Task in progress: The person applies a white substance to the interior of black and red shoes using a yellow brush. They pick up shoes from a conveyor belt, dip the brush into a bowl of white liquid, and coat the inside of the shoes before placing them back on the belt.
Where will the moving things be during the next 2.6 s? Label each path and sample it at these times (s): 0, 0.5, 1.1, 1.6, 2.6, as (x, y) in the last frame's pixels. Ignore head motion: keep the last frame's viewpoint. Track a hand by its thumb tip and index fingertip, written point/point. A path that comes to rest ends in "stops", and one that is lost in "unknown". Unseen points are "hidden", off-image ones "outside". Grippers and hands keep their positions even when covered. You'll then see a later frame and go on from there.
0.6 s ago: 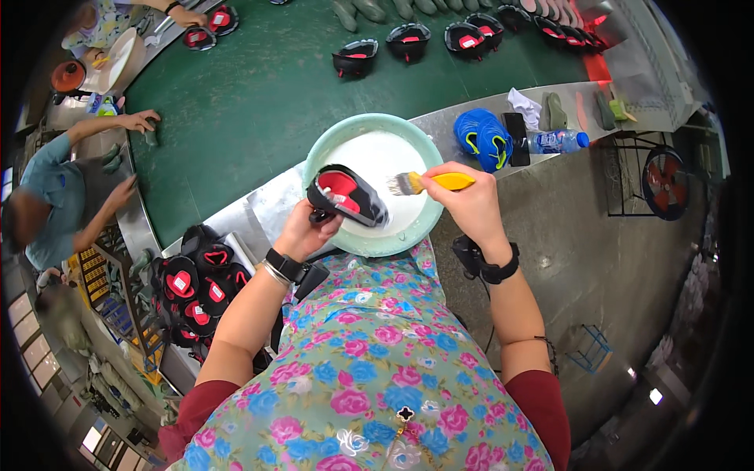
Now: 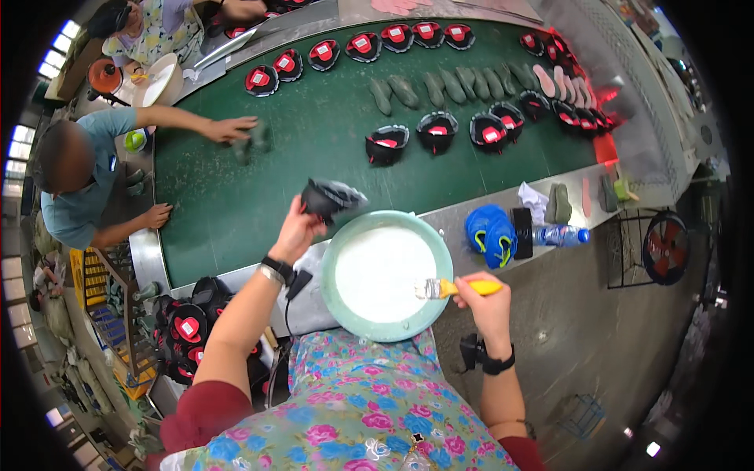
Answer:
yellow brush: (459, 287) (450, 288) (374, 309) (358, 307) (425, 305)
black and red shoe: (332, 199) (347, 146) stops
black and red shoe: hidden hidden (179, 315) (202, 261) (314, 366)
left hand: (317, 215)/(313, 192) (332, 191)/(325, 177) (219, 301)/(203, 275) (197, 269)/(200, 259) (311, 359)/(328, 341)
right hand: (459, 283)/(460, 284) (451, 284)/(452, 284) (367, 286)/(368, 300) (336, 305)/(337, 299) (413, 296)/(421, 300)

